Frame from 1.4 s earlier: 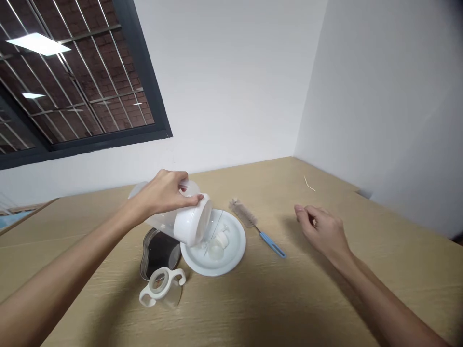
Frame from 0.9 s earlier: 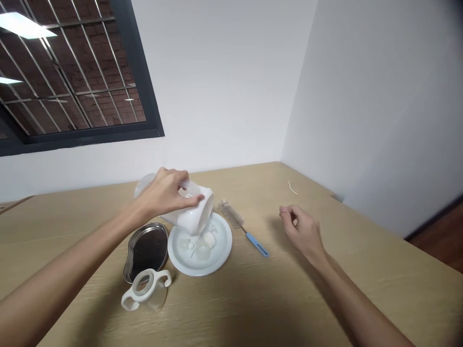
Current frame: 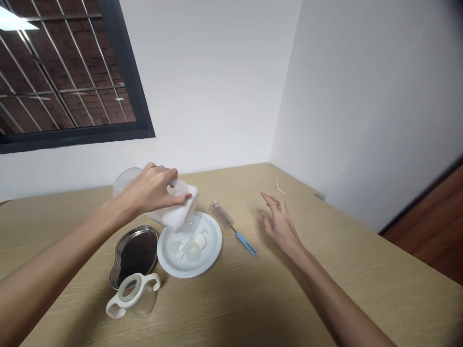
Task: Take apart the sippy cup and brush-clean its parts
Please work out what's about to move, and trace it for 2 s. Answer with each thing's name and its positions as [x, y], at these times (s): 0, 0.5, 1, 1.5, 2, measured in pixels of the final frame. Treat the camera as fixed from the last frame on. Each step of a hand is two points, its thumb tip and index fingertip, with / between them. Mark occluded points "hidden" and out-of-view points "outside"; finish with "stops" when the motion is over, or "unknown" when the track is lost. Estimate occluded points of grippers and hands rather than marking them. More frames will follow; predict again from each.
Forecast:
translucent pitcher with white lid: [159, 200] [176, 215] [148, 209] [174, 206] [161, 224]
left hand: [190, 195]/[170, 190] [194, 200]/[173, 197] [183, 201]/[162, 196] [198, 201]/[178, 196] [187, 204]/[167, 205]
right hand: [265, 212]/[261, 197] [268, 206]/[264, 213] [263, 207]/[275, 226] [267, 206]/[267, 210] [265, 208]/[278, 226]

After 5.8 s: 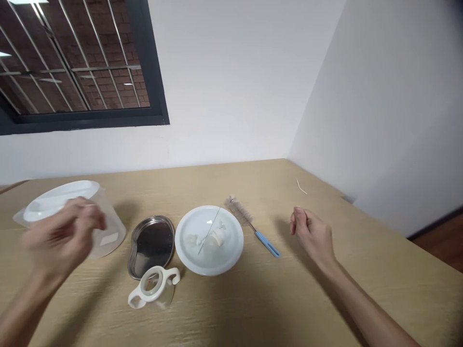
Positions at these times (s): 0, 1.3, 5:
bottle brush with blue handle: [252, 226] [259, 216] [211, 241]
small clear plastic cap: [211, 250] [170, 227] [146, 237]
left hand: [93, 206]/[98, 227] [171, 238]/[169, 218] [141, 247]/[139, 231]
right hand: [296, 209]/[292, 224] [272, 225]/[268, 227] [224, 265]/[216, 245]

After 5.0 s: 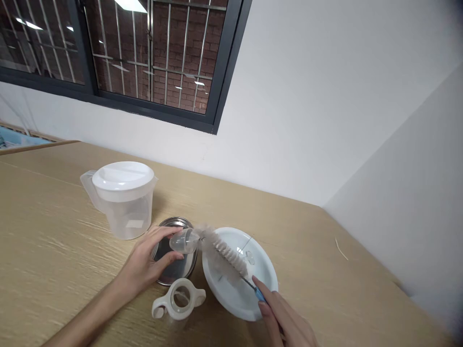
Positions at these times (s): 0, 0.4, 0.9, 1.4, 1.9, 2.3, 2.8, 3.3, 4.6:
bottle brush with blue handle: [238, 271] [238, 274] [239, 277] [239, 278] [237, 278] [247, 273] [246, 271] [246, 271] [244, 279]
left hand: [177, 250]/[180, 232] [179, 251]/[182, 233] [180, 247]/[183, 231] [181, 245]/[188, 226] [185, 252]/[188, 232] [184, 253]/[185, 227] [186, 258]/[183, 233] stops
right hand: [261, 312]/[254, 283] [265, 313]/[256, 283] [267, 316]/[259, 286] [270, 318]/[260, 287] [269, 317]/[258, 286] [272, 312]/[263, 284] [271, 310]/[262, 283] [269, 307]/[260, 281] [276, 318]/[263, 288]

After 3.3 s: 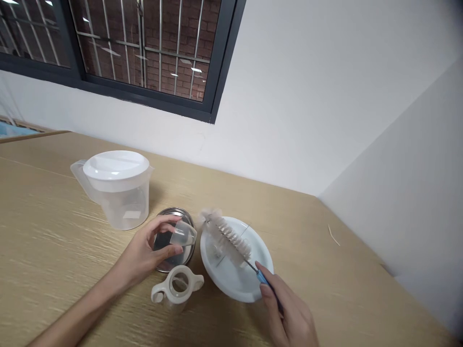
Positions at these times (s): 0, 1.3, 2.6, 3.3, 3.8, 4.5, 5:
left hand: [182, 244]/[179, 221] [182, 246]/[178, 225] [184, 246]/[181, 217] [181, 247]/[176, 218] [181, 249]/[175, 218] [184, 249]/[168, 219] [184, 249]/[169, 220]
right hand: [265, 289]/[257, 266] [272, 299]/[260, 272] [264, 294]/[253, 268] [262, 294]/[253, 269] [264, 296]/[255, 270] [268, 293]/[261, 267] [270, 288]/[265, 262]

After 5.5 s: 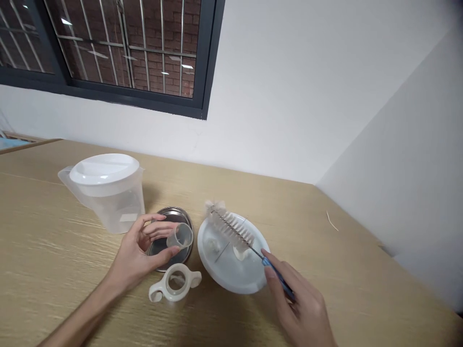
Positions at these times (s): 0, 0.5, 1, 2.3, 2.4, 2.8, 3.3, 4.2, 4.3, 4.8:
bottle brush with blue handle: [247, 244] [233, 255] [235, 259] [232, 260] [231, 261] [231, 267] [229, 273] stops
small clear plastic cap: [180, 236] [181, 237] [181, 241] [179, 237] [177, 236] [177, 244] [182, 250] [178, 251] stops
left hand: [176, 246]/[162, 219] [174, 237]/[168, 219] [175, 235]/[173, 222] [172, 239]/[170, 220] [174, 242]/[170, 220] [177, 257]/[173, 223] [179, 262]/[178, 228] [177, 264]/[175, 229] stops
right hand: [269, 273]/[260, 253] [261, 284]/[251, 260] [264, 286]/[253, 266] [259, 283]/[253, 269] [256, 286]/[251, 276] [261, 288]/[253, 282] [256, 289]/[250, 283] [260, 283]/[255, 282] [257, 282]/[255, 275] [259, 283]/[258, 291]

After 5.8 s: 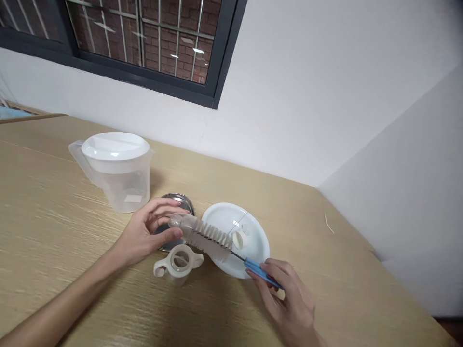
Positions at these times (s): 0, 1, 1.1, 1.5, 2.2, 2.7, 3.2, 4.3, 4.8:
bottle brush with blue handle: [228, 250] [228, 257] [227, 255] [228, 258] [229, 258] [229, 257] [226, 260] stops
small clear plastic cap: [182, 227] [185, 228] [184, 228] [185, 230] [186, 235] [185, 232] [183, 231] [186, 238] [186, 236]
left hand: [182, 230]/[179, 205] [184, 237]/[181, 211] [185, 232]/[181, 210] [185, 242]/[181, 213] [186, 247]/[184, 215] [186, 245]/[182, 213] [183, 243]/[180, 212] [185, 252]/[183, 218] [185, 245]/[182, 215]
right hand: [257, 274]/[261, 269] [254, 277]/[259, 270] [253, 277]/[260, 273] [259, 274]/[257, 275] [260, 272]/[256, 275] [256, 276]/[259, 270] [248, 277]/[258, 270] [259, 276]/[253, 277] [252, 277]/[254, 273]

